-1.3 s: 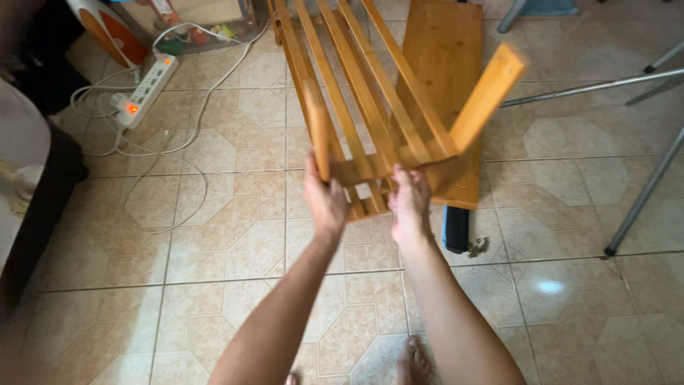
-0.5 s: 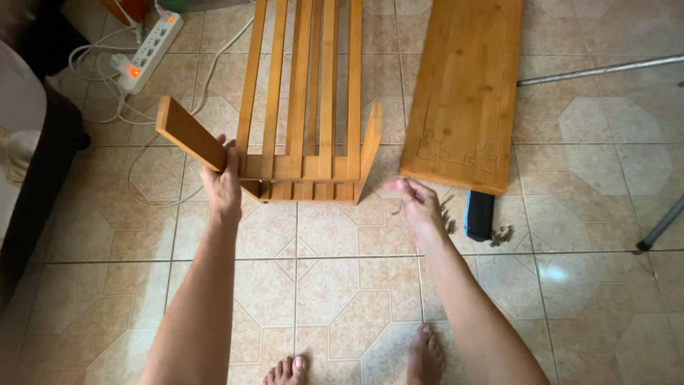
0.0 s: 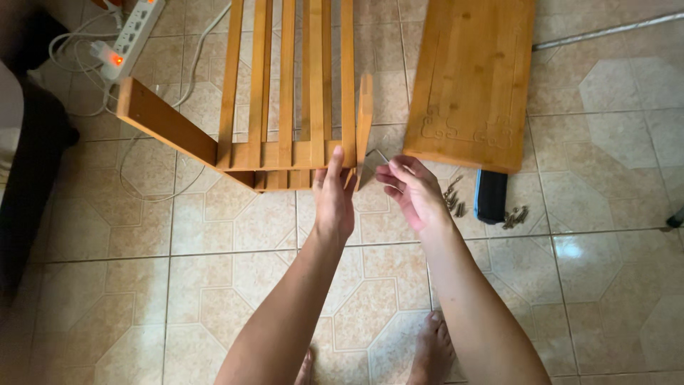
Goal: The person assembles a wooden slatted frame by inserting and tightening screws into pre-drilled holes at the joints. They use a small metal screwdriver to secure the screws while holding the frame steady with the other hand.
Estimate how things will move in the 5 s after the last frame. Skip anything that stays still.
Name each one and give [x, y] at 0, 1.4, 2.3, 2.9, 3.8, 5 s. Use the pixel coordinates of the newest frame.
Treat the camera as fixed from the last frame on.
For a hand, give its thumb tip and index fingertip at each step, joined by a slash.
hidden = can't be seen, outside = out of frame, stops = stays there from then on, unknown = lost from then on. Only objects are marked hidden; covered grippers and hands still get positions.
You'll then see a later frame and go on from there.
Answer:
wooden slatted rack: [283, 91] [272, 116] [271, 118] [270, 118] [263, 124] [262, 127]
small metal hex key: [379, 154] [349, 174] [350, 186] [351, 187] [343, 190] [337, 180]
left hand: [337, 156]/[336, 151] [318, 169]/[320, 167] [318, 170]/[320, 168] [320, 169]/[323, 166] [312, 179]/[316, 175] [309, 186]/[311, 179]
right hand: [395, 165]/[393, 160] [349, 173]/[349, 178] [352, 176]/[347, 184] [354, 174]/[349, 185] [349, 181]/[343, 193] [339, 170]/[337, 183]

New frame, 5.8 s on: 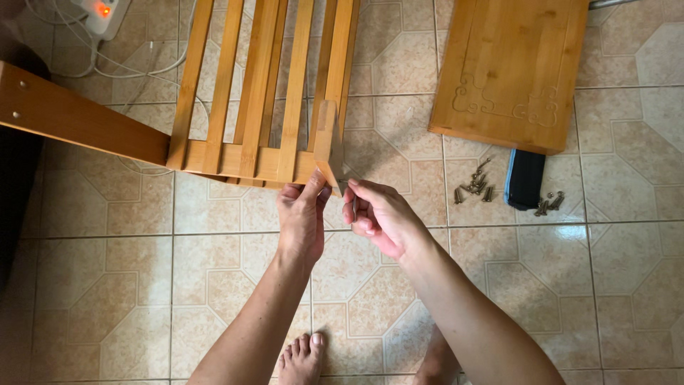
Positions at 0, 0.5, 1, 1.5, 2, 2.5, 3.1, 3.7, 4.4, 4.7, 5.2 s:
small metal hex key: [354, 200] [346, 203] [350, 191] [355, 167] [355, 182] [356, 197] [361, 178] [356, 191] [366, 170] [365, 173] [364, 178]
left hand: [317, 170]/[321, 168] [318, 169]/[322, 168] [321, 167]/[324, 173] [322, 166]/[325, 166] [325, 165]/[329, 161] stops
right hand: [356, 181]/[352, 199] [353, 184]/[344, 200] [347, 197]/[343, 207] [354, 181]/[355, 158] [359, 177]/[360, 169] [355, 206]/[356, 193] [376, 174]/[364, 174] [356, 218]/[352, 199] [373, 160]/[367, 149] [362, 185]/[361, 176] [365, 189]/[370, 169]

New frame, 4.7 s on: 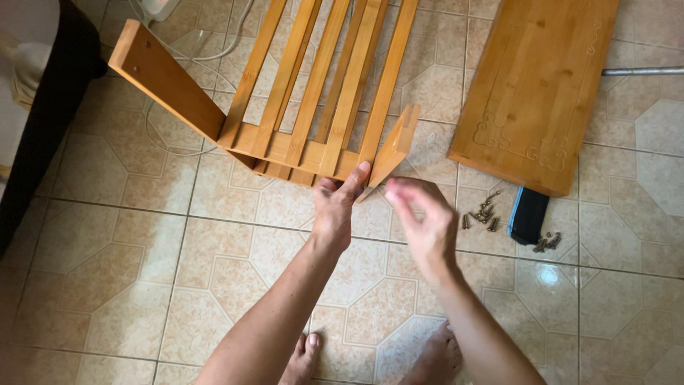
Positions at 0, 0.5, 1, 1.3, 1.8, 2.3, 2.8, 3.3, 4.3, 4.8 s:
small metal hex key: [391, 185] [388, 189] [397, 180] [392, 199] [389, 187] [392, 177] [394, 202] [393, 199] [404, 191] [409, 187]
right hand: [393, 194]/[393, 185] [388, 200]/[395, 182] [404, 172]/[422, 138] [395, 217]/[390, 203] [388, 198]/[386, 189] [402, 168]/[403, 155] [399, 213]/[395, 206] [392, 215]/[385, 212] [386, 175]/[379, 188] [384, 187]/[388, 178]

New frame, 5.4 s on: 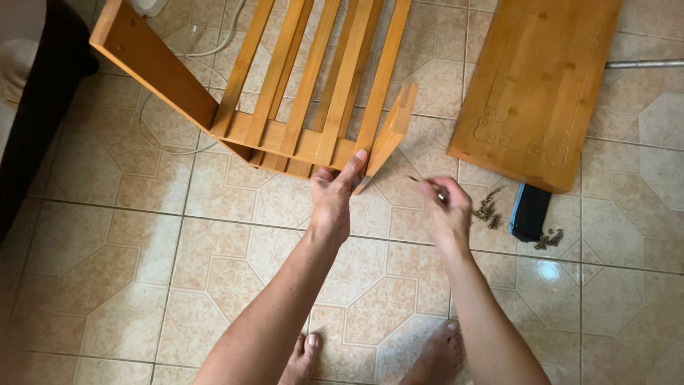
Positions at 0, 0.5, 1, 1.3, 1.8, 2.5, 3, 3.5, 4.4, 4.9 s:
small metal hex key: [439, 195] [463, 234] [428, 209] [398, 188] [399, 196] [382, 173] [383, 182] [392, 161] [388, 163] [386, 164]
dark metal screw: [414, 179] [453, 222] stops
left hand: [361, 154]/[360, 155] [359, 152]/[354, 167] [359, 151]/[355, 167] [358, 151]/[360, 160] [359, 152]/[360, 154] stops
right hand: [420, 187]/[424, 186] [450, 228]/[457, 230] [428, 203]/[427, 198] [401, 186]/[392, 180] [409, 169]/[394, 178] [384, 154]/[375, 165] [382, 170]/[372, 172] [402, 162]/[390, 156] [390, 170]/[388, 161] [385, 173]/[381, 169]

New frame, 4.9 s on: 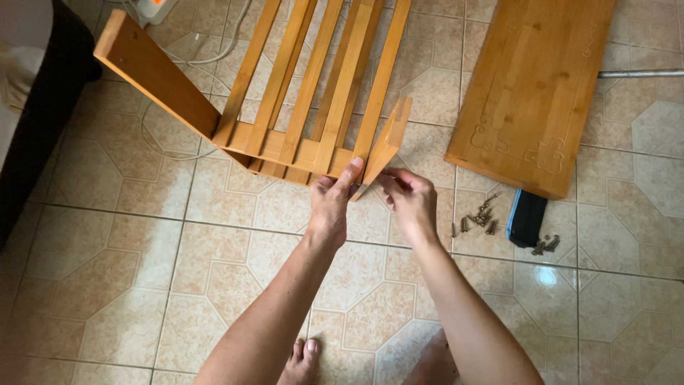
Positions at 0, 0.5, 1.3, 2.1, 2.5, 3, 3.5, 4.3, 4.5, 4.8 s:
small metal hex key: [385, 173] [387, 169] [393, 160] [389, 170] [392, 163] [394, 161] [388, 174] [393, 164] [393, 162] [389, 181]
right hand: [383, 181]/[380, 178] [391, 170]/[395, 163] [400, 144]/[404, 122] [384, 175]/[383, 167] [397, 159]/[400, 132] [395, 165]/[395, 160] [383, 192]/[383, 182] [397, 154]/[398, 137] [393, 171]/[394, 162] [389, 195]/[384, 187]

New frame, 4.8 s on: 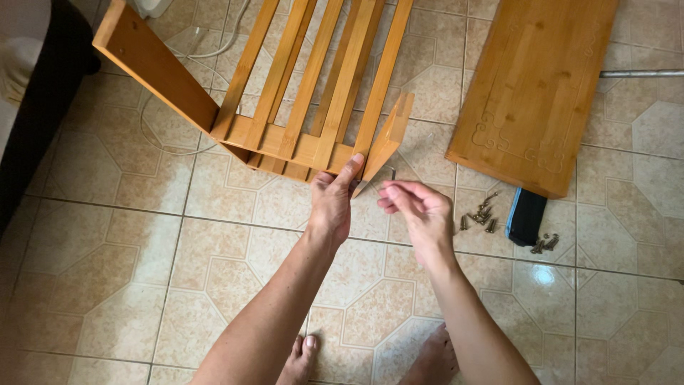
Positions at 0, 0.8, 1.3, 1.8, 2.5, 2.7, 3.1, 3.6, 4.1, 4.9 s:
small metal hex key: [392, 176] [397, 164] [401, 156] [396, 160] [414, 167] [419, 169] [446, 185] [452, 188] [490, 204] [484, 208]
dark metal screw: [388, 167] hidden hidden hidden hidden [404, 160] [414, 179] [420, 191] [448, 208] [451, 200]
left hand: [357, 158]/[360, 162] [359, 158]/[364, 158] [358, 157]/[362, 158] [358, 157]/[361, 157] [356, 158]/[360, 155] [352, 157]/[355, 157] [351, 164]/[347, 160] [413, 208]/[407, 194] [450, 207]/[450, 205] [435, 177]/[444, 155]
right hand: [391, 191]/[387, 182] [405, 155]/[401, 156] [404, 150]/[411, 124] [401, 167]/[399, 165] [387, 169]/[385, 164] [413, 171]/[414, 162] [423, 187]/[425, 182] [436, 194]/[432, 190] [476, 210]/[469, 211] [472, 208]/[461, 211]

